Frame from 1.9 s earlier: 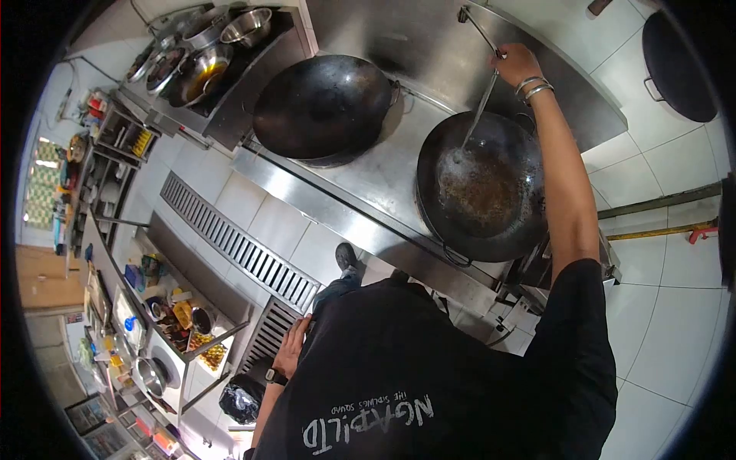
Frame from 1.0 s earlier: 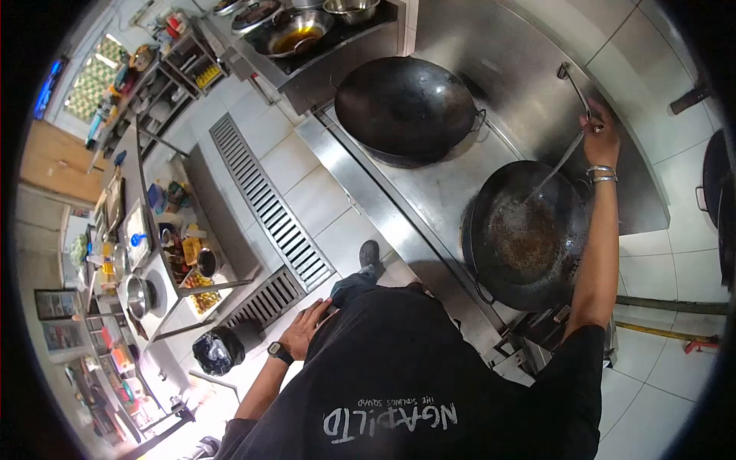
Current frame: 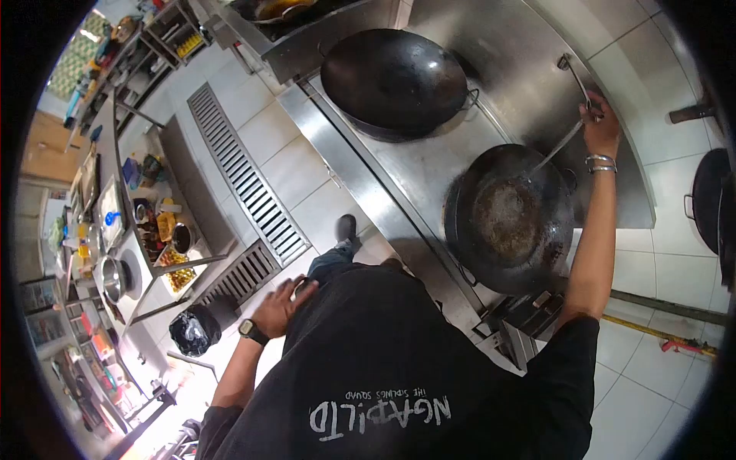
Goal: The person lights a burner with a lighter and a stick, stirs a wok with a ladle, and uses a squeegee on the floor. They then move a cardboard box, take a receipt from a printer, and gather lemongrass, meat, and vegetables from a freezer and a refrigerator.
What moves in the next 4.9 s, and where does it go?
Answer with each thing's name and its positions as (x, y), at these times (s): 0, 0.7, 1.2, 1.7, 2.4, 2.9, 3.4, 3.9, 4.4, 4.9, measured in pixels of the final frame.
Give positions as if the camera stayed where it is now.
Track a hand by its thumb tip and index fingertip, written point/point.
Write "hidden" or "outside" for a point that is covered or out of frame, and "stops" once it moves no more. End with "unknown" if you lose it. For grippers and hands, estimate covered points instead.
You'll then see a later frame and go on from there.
metal swivel faucet: (580, 85) (579, 86) (579, 82) (581, 79) (571, 82) (573, 86) (563, 83) (563, 80) stops
left hand: (303, 312)/(315, 284) (458, 277)/(469, 269) (406, 247)/(406, 238) (324, 270)/(343, 275) (365, 239)/(358, 233) (385, 241)/(382, 224) stops
right hand: (583, 107)/(590, 92) (583, 109)/(587, 95) (586, 106)/(590, 93) (588, 105)/(591, 92) (577, 107)/(584, 90) (579, 111)/(585, 97) (562, 110)/(568, 98) (563, 108)/(567, 92) (573, 100)/(576, 82) (571, 103)/(575, 85)

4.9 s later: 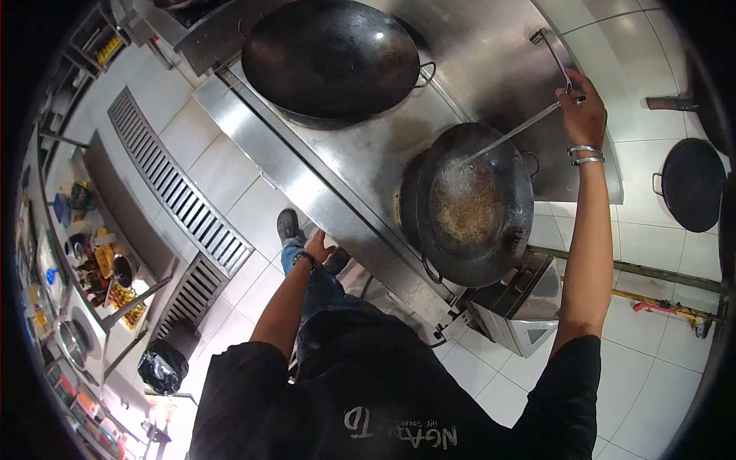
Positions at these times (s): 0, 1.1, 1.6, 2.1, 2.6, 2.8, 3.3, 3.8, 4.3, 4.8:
left hand: (336, 246)/(327, 222) (335, 244)/(328, 221) (335, 246)/(327, 222) (335, 247)/(327, 221) (332, 250)/(326, 224) (334, 250)/(327, 228) (329, 252)/(328, 229) (332, 255)/(330, 232) stops

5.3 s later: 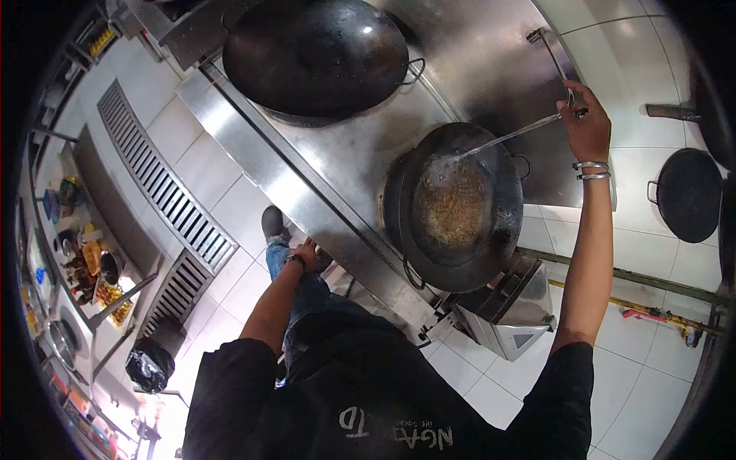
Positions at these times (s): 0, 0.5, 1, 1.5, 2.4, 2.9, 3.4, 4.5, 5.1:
floor squeegee with metal handle: hidden hidden hidden hidden hidden hidden hidden (273, 354) (281, 336)
metal swivel faucet: (555, 63) (554, 62) (553, 61) (541, 65) (524, 62) stops
left hand: (315, 256)/(316, 236) (318, 259)/(316, 238) (319, 260)/(316, 243) (271, 271)/(264, 265) (209, 314)/(208, 314) (105, 263)/(111, 265) (93, 255)/(96, 254) (113, 187)/(120, 186) (100, 220)/(105, 211)
right hand: (563, 100)/(568, 79) (564, 102)/(567, 81) (555, 104)/(561, 86) (516, 94)/(536, 95) (170, 203)/(183, 197) (130, 143)/(135, 143) (125, 139)/(131, 125) (298, 403)/(314, 420) (316, 381)/(316, 383)

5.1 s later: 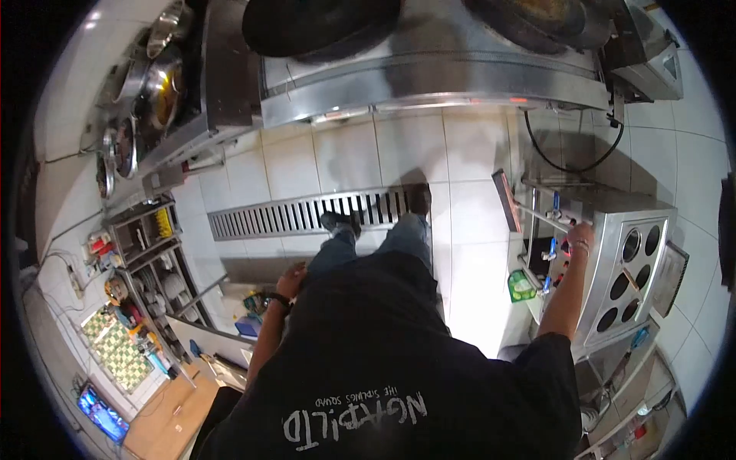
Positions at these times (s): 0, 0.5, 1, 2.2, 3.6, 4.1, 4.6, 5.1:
floor squeegee with metal handle: (523, 209) (458, 208) (252, 189) (246, 228) (249, 239) (250, 210) (253, 230) (248, 262)
left hand: (305, 269)/(302, 261) (295, 275)/(296, 270) (227, 319)/(223, 320) (219, 325)/(217, 327) stops
right hand: (576, 225)/(577, 227) (466, 249)/(466, 256) (276, 206)/(280, 210) (264, 259)/(266, 258) (273, 271)/(277, 270) (266, 238)/(268, 242) (268, 259)/(271, 260) (260, 290)/(259, 292)

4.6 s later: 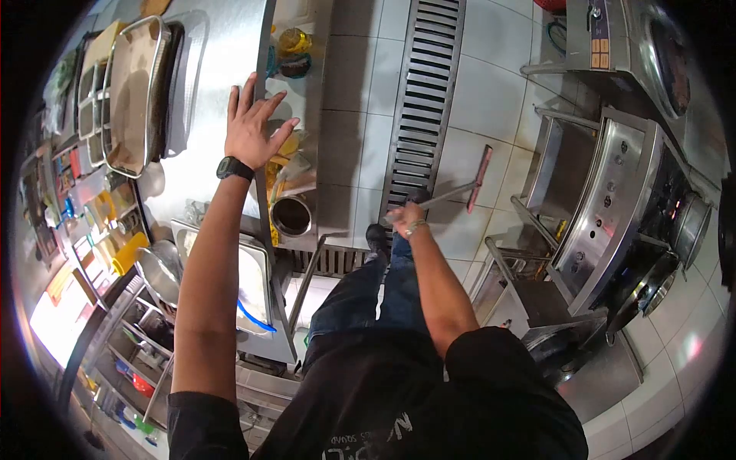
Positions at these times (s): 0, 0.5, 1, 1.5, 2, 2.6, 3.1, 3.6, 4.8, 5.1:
floor squeegee with metal handle: (454, 191) (415, 175) (418, 183) (501, 276) (445, 383) (413, 393) (407, 401) (404, 398) hidden hidden
left hand: (295, 116)/(285, 88) (294, 115)/(285, 88) (296, 115)/(287, 89) (306, 125)/(294, 88) (394, 271)/(404, 273) (438, 344)/(438, 333) (478, 363)/(481, 355) (469, 365)/(471, 360) (276, 417)/(284, 417) (232, 410)/(235, 408)
right hand: (404, 200)/(401, 203) (356, 182)/(355, 182) (369, 190)/(367, 189) (469, 344)/(464, 345) (424, 392)/(421, 395) (400, 399)/(402, 398) (392, 408)/(394, 409) (350, 374)/(346, 372) (252, 368)/(256, 365) (250, 355)/(260, 355)

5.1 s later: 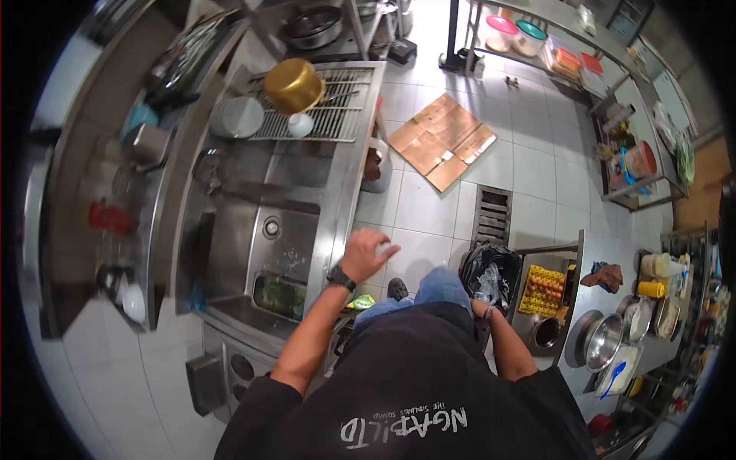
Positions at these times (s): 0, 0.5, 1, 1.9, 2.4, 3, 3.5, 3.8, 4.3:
flattened cardboard box: (442, 140) (442, 140) (442, 140) (439, 138) (443, 132) (506, 83) hidden hidden hidden
left hand: (397, 245)/(385, 243) (399, 120)/(390, 100) (389, 121)/(370, 103) (385, 127)/(370, 106) (387, 128)/(370, 108) (391, 112)/(373, 94) (418, 178)/(411, 151) (440, 262)/(441, 237) (518, 380)/(512, 377)
right hand: (466, 291)/(458, 304) (461, 219)/(461, 237) (453, 192)/(455, 198) (446, 180)/(448, 188) (451, 176)/(453, 181) (571, 66)/(568, 67) unknown

